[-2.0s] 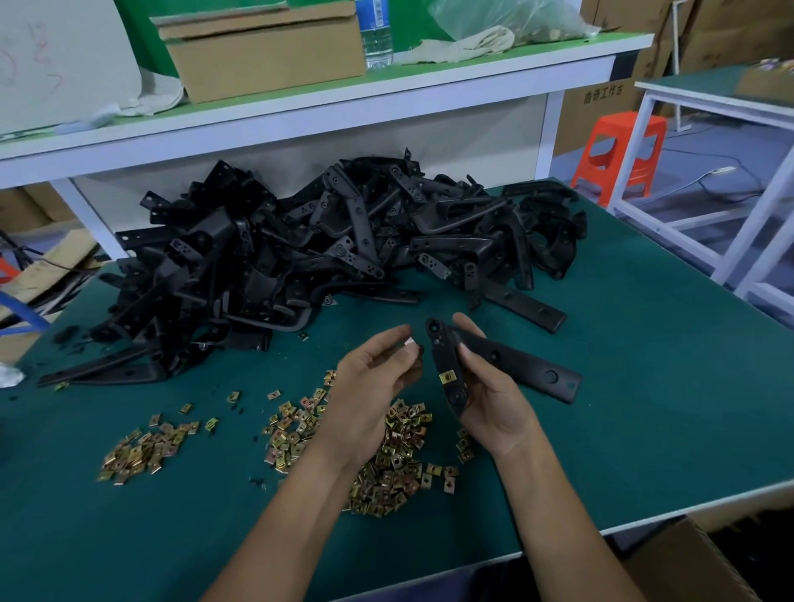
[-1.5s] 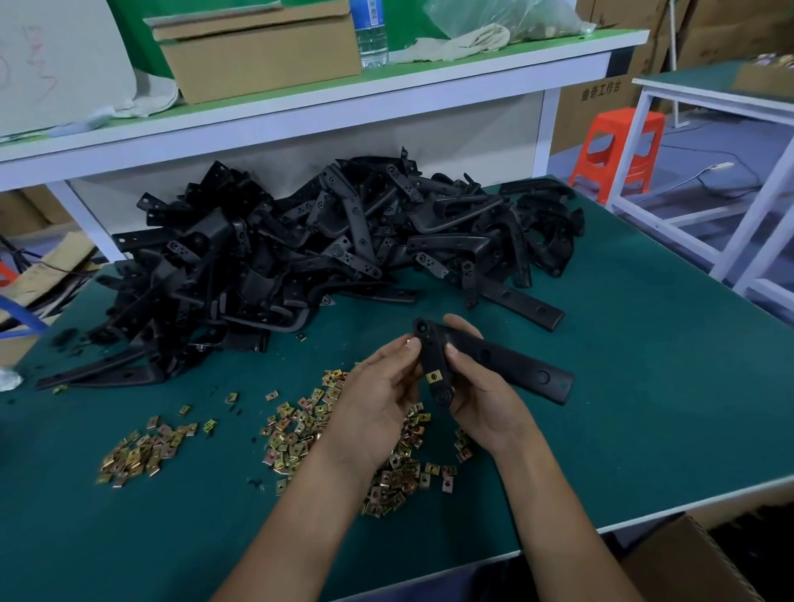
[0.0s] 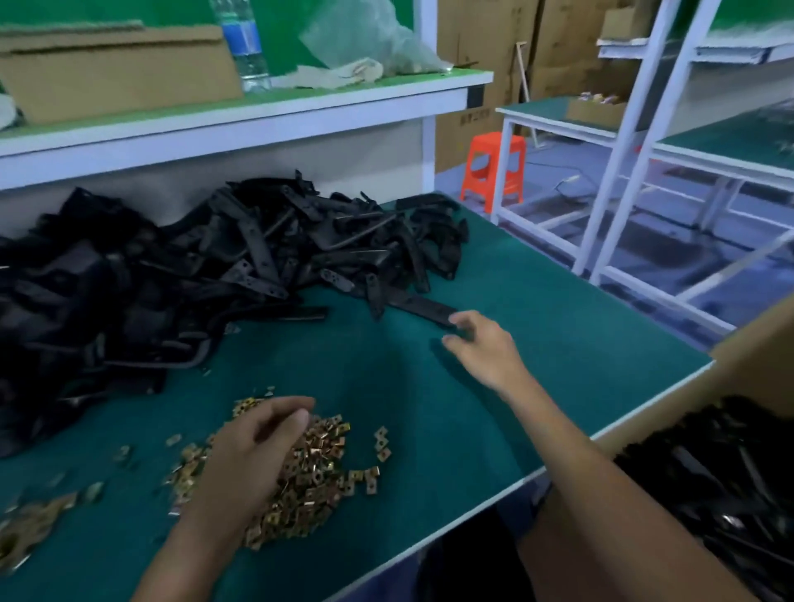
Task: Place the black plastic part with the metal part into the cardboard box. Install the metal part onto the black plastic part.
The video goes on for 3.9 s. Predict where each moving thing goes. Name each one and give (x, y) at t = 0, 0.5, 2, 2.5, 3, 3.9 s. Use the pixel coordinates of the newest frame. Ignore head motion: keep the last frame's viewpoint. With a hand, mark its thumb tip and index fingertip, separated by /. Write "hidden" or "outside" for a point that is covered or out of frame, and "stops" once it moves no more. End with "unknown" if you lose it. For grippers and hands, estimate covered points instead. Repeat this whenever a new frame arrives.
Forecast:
black angled plastic bracket: (416, 305) (417, 309) (438, 366) (428, 376) (429, 373) (415, 373)
brass metal clip: hidden hidden hidden hidden (345, 393) (362, 403)
left hand: (300, 410)/(315, 400) (271, 421)/(285, 412) (382, 430)/(372, 428) (376, 428)/(354, 432) (343, 396)/(350, 386) (363, 407)/(361, 405)
right hand: (446, 338)/(448, 325) (432, 300)/(444, 294) (374, 368)/(367, 348) (361, 382)/(357, 350) (372, 375)/(365, 348) (364, 374)/(358, 347)

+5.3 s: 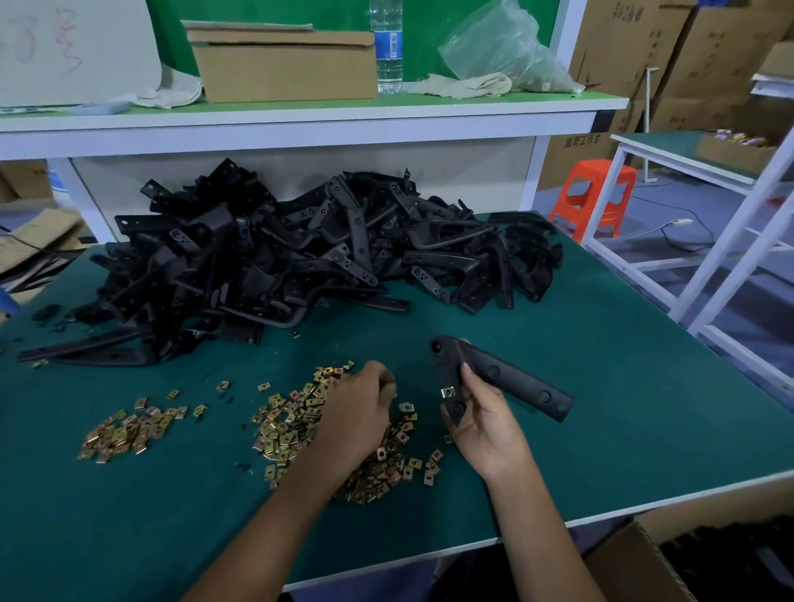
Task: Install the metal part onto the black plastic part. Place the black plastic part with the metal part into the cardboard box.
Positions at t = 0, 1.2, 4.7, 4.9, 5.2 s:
bunch of black plastic brackets: hidden hidden (267, 288) (295, 293) (349, 294)
left hand: (393, 380)/(392, 377) (407, 378)/(418, 365) (353, 457)/(350, 439) (272, 474)/(266, 458) (269, 448)/(267, 443)
right hand: (457, 366)/(448, 355) (455, 367)/(439, 354) (229, 332)/(226, 278) (268, 328)/(259, 286) (346, 327)/(341, 292)

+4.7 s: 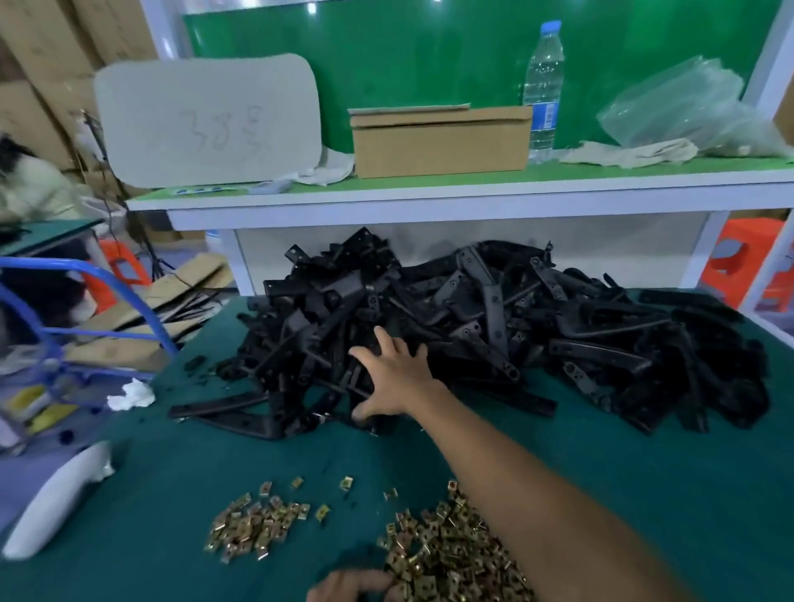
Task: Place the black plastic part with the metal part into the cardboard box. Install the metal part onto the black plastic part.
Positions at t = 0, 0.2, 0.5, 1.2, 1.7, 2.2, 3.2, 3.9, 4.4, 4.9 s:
black angled plastic bracket: hidden hidden hidden hidden hidden (699, 387) outside outside outside outside
bunch of black plastic brackets: (391, 366) (419, 374) (480, 384) (486, 416) (478, 412) (529, 421) stops
left hand: outside/(490, 595) outside (400, 601)/(402, 599) (400, 600)/outside outside (387, 595)/(389, 600) (537, 549)/(517, 542) outside outside outside
right hand: (352, 416)/(353, 353) (392, 416)/(386, 366) (483, 433)/(477, 386) (545, 435)/(505, 443) (464, 419)/(483, 422) (697, 287)/(723, 309) outside/(746, 580) outside/(704, 587) (641, 595)/(608, 568) outside/(610, 587)

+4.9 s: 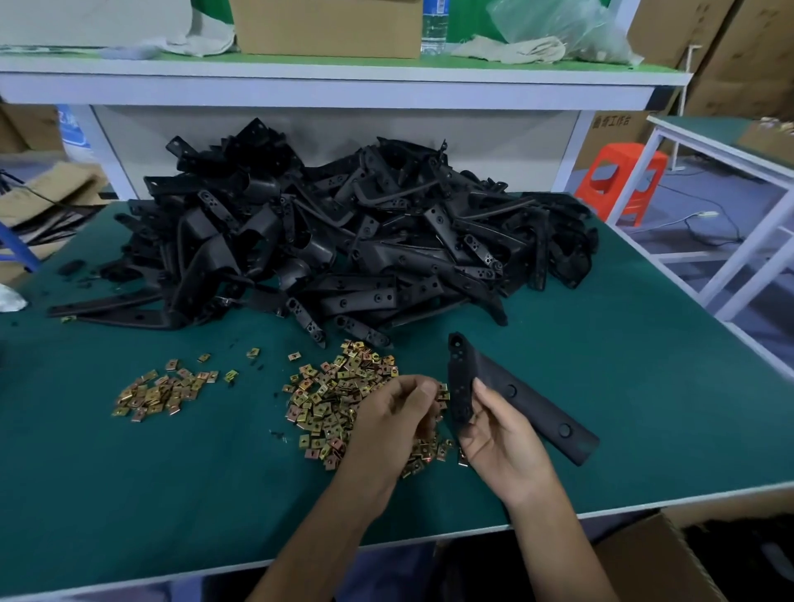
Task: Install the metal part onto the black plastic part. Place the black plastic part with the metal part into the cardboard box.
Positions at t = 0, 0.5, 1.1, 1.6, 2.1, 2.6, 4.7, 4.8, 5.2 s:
brass metal clip: (435, 386) (441, 393) (443, 400) (450, 382) (463, 384) (452, 399) hidden hidden hidden
left hand: (430, 388)/(439, 390) (438, 398)/(445, 391) (442, 406)/(437, 388) (408, 375)/(411, 365) (412, 368)/(413, 363) (431, 368)/(432, 356) unknown
right hand: (466, 384)/(451, 374) (463, 388)/(445, 375) (459, 388)/(437, 378) (461, 374)/(440, 356) (471, 376)/(455, 359) (462, 376)/(439, 363) outside (770, 440)/(783, 437) (428, 340)/(424, 329)

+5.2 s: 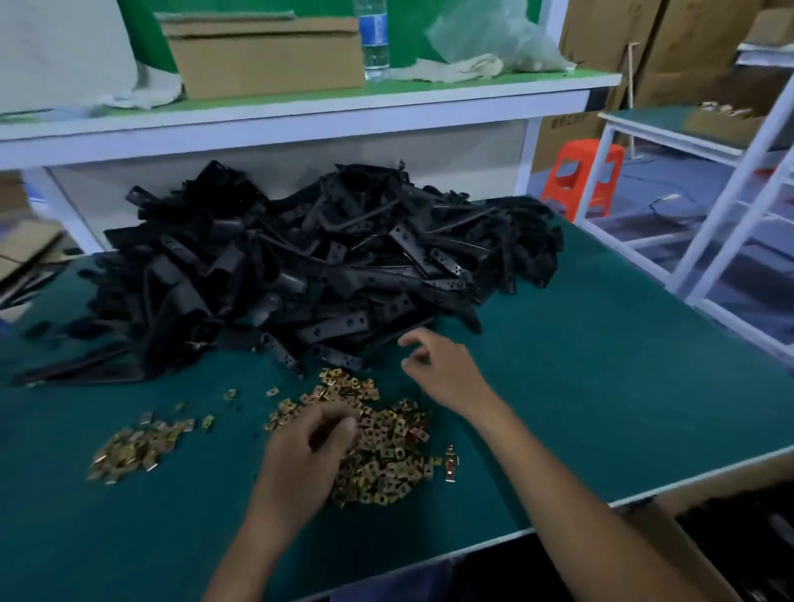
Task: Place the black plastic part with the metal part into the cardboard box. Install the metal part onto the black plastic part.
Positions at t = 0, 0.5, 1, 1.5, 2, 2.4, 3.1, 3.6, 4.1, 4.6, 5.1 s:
black angled plastic bracket: (375, 344) (356, 324) (392, 343) (539, 404) (502, 391) (506, 394) (498, 394) (490, 392) (500, 392) stops
left hand: (348, 419)/(359, 415) (306, 430)/(318, 421) (353, 371)/(367, 361) (388, 398)/(388, 381) (410, 396)/(403, 390) (404, 384)/(406, 379) (428, 409)/(433, 403) (439, 415)/(436, 419) (361, 381)/(366, 370) (373, 389)/(365, 394) (354, 395)/(369, 394)
right hand: (403, 359)/(398, 348) (343, 324)/(352, 335) (388, 403)/(403, 387) (502, 381)/(490, 364) (462, 382)/(448, 362) (469, 378)/(455, 351) (452, 388)/(449, 350) (441, 389)/(440, 350) (455, 385)/(456, 347) stops

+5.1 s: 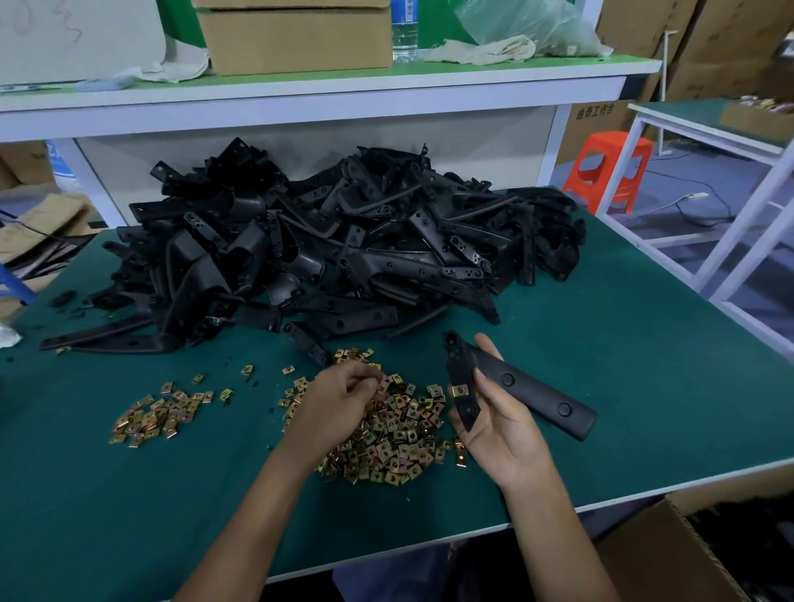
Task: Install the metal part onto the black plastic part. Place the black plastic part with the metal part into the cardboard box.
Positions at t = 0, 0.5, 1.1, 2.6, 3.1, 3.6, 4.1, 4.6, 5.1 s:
black angled plastic bracket: (340, 323) (340, 323) (340, 323) (340, 323) (332, 319) (410, 310) (519, 390) stops
brass metal clip: (375, 369) (426, 372) (432, 362) hidden hidden hidden hidden hidden hidden
left hand: (370, 377)/(385, 376) (419, 377)/(425, 367) (425, 368)/(433, 362) (336, 358)/(333, 351) (317, 331)/(278, 315) (364, 323)/(368, 328) (413, 381)/(419, 368) (422, 383)/(438, 380) (438, 390)/(442, 376)
right hand: (470, 374)/(473, 336) (468, 374)/(470, 336) (461, 376)/(461, 336) outside (484, 388)/(475, 375) (446, 379)/(453, 361) (504, 362)/(482, 350) (473, 374)/(459, 356) (472, 374)/(451, 362)

